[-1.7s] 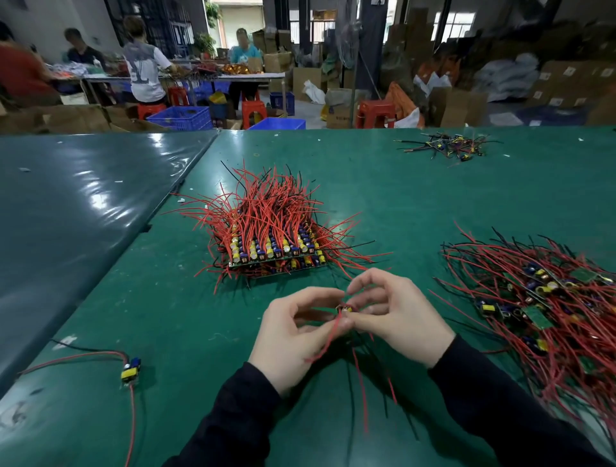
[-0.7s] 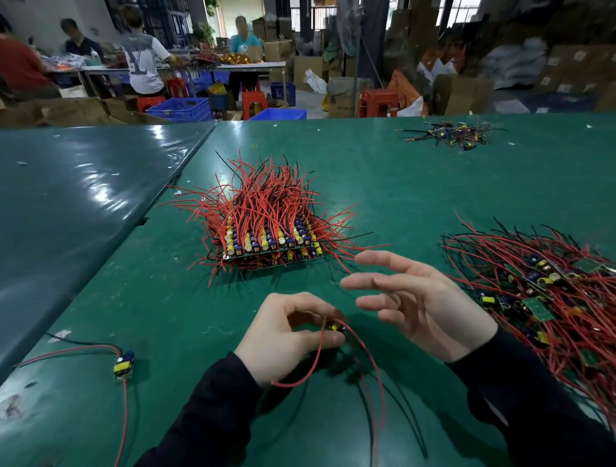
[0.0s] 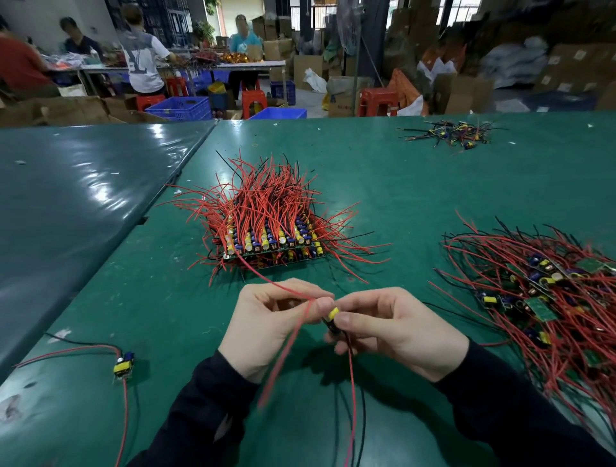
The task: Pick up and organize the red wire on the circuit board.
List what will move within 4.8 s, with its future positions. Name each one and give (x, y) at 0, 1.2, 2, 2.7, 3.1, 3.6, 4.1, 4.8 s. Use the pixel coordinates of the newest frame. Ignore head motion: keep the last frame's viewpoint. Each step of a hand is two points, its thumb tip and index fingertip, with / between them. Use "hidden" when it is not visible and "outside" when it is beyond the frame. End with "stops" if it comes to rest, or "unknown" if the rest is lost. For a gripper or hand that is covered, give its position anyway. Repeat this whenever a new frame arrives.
small circuit board with red and black wires: (332, 319) (340, 338) (338, 373) (349, 350) (348, 350) (340, 367) (346, 363) (341, 374)
left hand: (344, 323)/(333, 304) (319, 292)/(327, 313) (306, 284)/(315, 284) (283, 272)/(298, 286) (281, 275)/(267, 306) (272, 270)/(281, 299) (277, 282)/(266, 314) (275, 264)/(282, 289)
right hand: (338, 322)/(325, 322) (320, 335)/(328, 343) (313, 349)/(335, 371) (326, 346)/(346, 363) (323, 346)/(339, 361) (309, 361)/(334, 382) (317, 354)/(338, 367) (311, 366)/(335, 384)

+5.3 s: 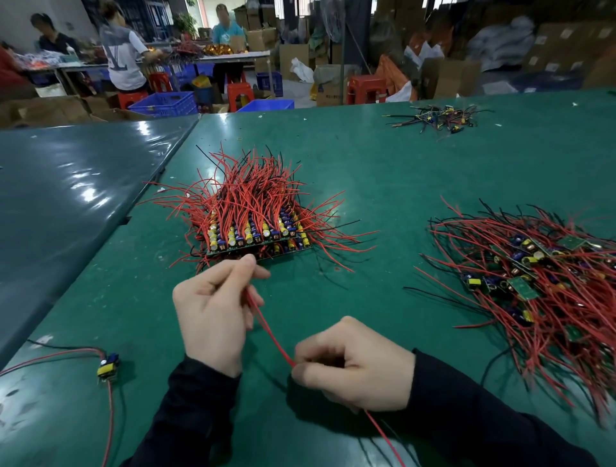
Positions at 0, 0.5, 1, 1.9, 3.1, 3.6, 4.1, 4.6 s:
small circuit board with red and black wires: (322, 370) (335, 305) (347, 276) (298, 294) (326, 341) (325, 349) (331, 352) (327, 366)
left hand: (247, 253)/(266, 273) (266, 272)/(290, 269) (286, 268)/(331, 290) (282, 287)/(287, 277) (309, 293)/(291, 292) (295, 287)/(287, 284) (261, 263)/(270, 257) (271, 277)/(274, 275)
right hand: (291, 361)/(322, 382) (320, 280)/(320, 290) (350, 259)/(349, 274) (311, 318)/(302, 276) (300, 310)/(304, 340) (293, 322)/(310, 346) (297, 328)/(311, 360) (293, 345)/(314, 375)

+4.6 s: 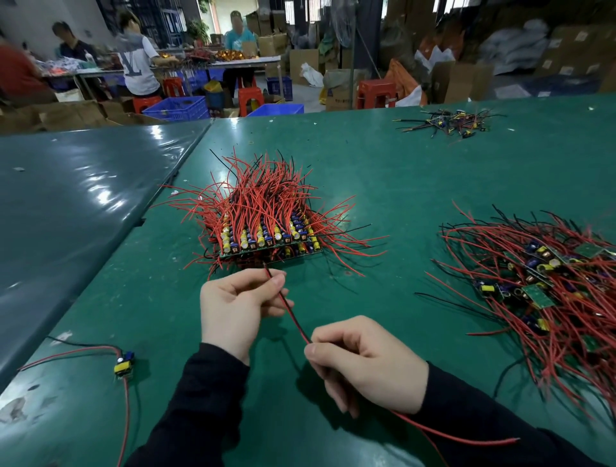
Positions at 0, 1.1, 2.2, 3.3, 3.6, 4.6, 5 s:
small circuit board with red and black wires: (337, 369) (338, 366) (413, 262) hidden hidden hidden hidden
circuit board panel with many red wires: (262, 217) (262, 217) (262, 217) (262, 217) (253, 209) (227, 192) (210, 156)
left hand: (282, 280)/(285, 277) (274, 277)/(280, 269) (255, 252)/(273, 254) (235, 263)/(258, 264) (230, 265)/(249, 264) (226, 273)/(239, 269) (224, 272)/(240, 266)
right hand: (304, 347)/(324, 378) (304, 345)/(323, 375) (405, 273)/(403, 272) (302, 203)/(309, 210) (277, 211)/(309, 212) (251, 183)/(269, 186) (248, 135)/(260, 134)

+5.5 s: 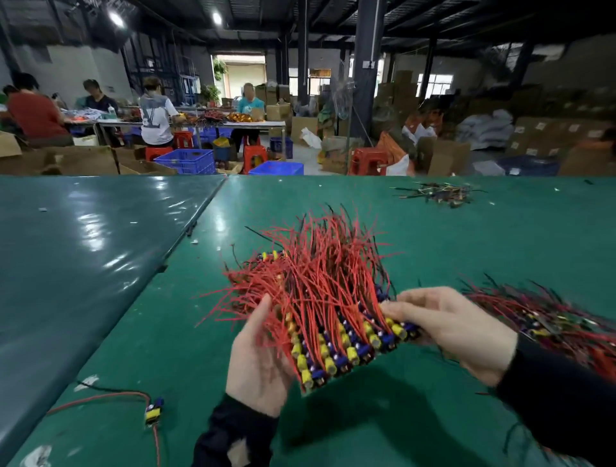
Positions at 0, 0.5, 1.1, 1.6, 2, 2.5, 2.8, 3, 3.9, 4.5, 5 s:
circuit board panel with many red wires: (329, 308) (342, 336) (371, 411) (366, 410) (359, 381) (371, 415) (391, 407) (400, 392) (352, 423) (341, 416) (336, 418)
left hand: (277, 299)/(301, 291) (299, 348)/(291, 329) (331, 373)/(345, 363) (326, 362)/(344, 357) (326, 357)/(327, 338) (312, 336)/(331, 340) (301, 317)/(331, 343) (328, 334)/(351, 358) (361, 358)/(351, 374) (346, 365)/(340, 380) (341, 369)/(328, 386)
right hand: (375, 308)/(384, 325) (427, 335)/(427, 332) (433, 291)/(422, 277) (432, 295)/(417, 297) (437, 337)/(470, 365) (349, 362)/(333, 303) (362, 344)/(389, 332) (374, 328)/(406, 323) (357, 341)/(363, 355) (349, 372)/(344, 388) (346, 367)/(332, 383)

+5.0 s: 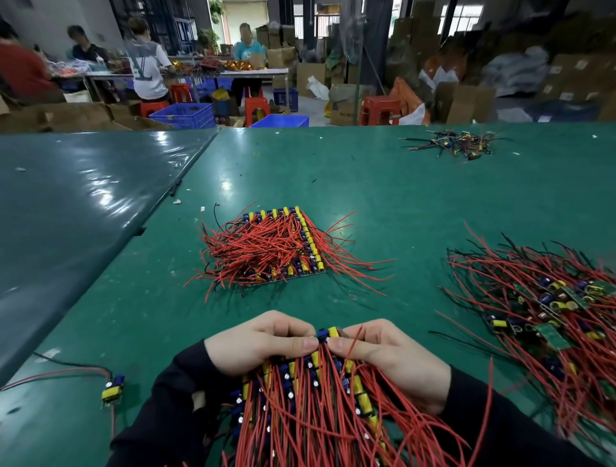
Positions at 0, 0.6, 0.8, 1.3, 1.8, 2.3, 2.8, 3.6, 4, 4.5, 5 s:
circuit board panel with many red wires: (306, 406) (301, 403) (301, 405) (301, 411) (308, 420) (311, 410) (305, 405) (300, 398) (293, 387) (293, 382) (293, 377)
left hand: (321, 345)/(306, 364) (319, 344)/(300, 364) (319, 343)/(305, 365) (320, 332)/(309, 357) (337, 308)/(294, 342) (339, 314)/(296, 345) (336, 309)/(288, 342) (319, 297)/(284, 338) (303, 289)/(279, 331) unknown
right hand: (325, 345)/(311, 359) (325, 345)/(312, 357) (324, 344)/(311, 355) (323, 331)/(318, 361) (328, 343)/(334, 369) (329, 342)/(318, 366) (324, 338)/(317, 361) (329, 322)/(311, 360) (323, 324)/(324, 353) unknown

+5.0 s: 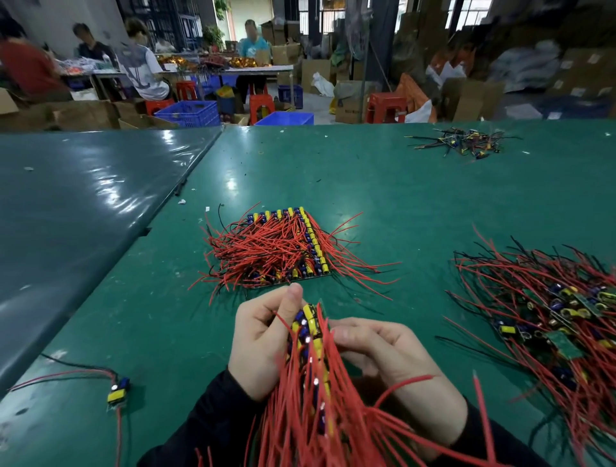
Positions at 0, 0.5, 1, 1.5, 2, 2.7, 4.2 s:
circuit board panel with many red wires: (298, 387) (318, 404) (313, 406) (310, 403) (307, 395) (297, 403) hidden
left hand: (299, 284)/(296, 330) (321, 304)/(295, 337) (320, 303)/(285, 344) (332, 307)/(288, 349) (324, 299)/(286, 342) (315, 299)/(275, 343) unknown
right hand: (327, 346)/(305, 346) (322, 316)/(352, 360) (310, 336)/(310, 368) (318, 338)/(316, 370) (316, 329)/(309, 365) (315, 347)/(342, 387) unknown

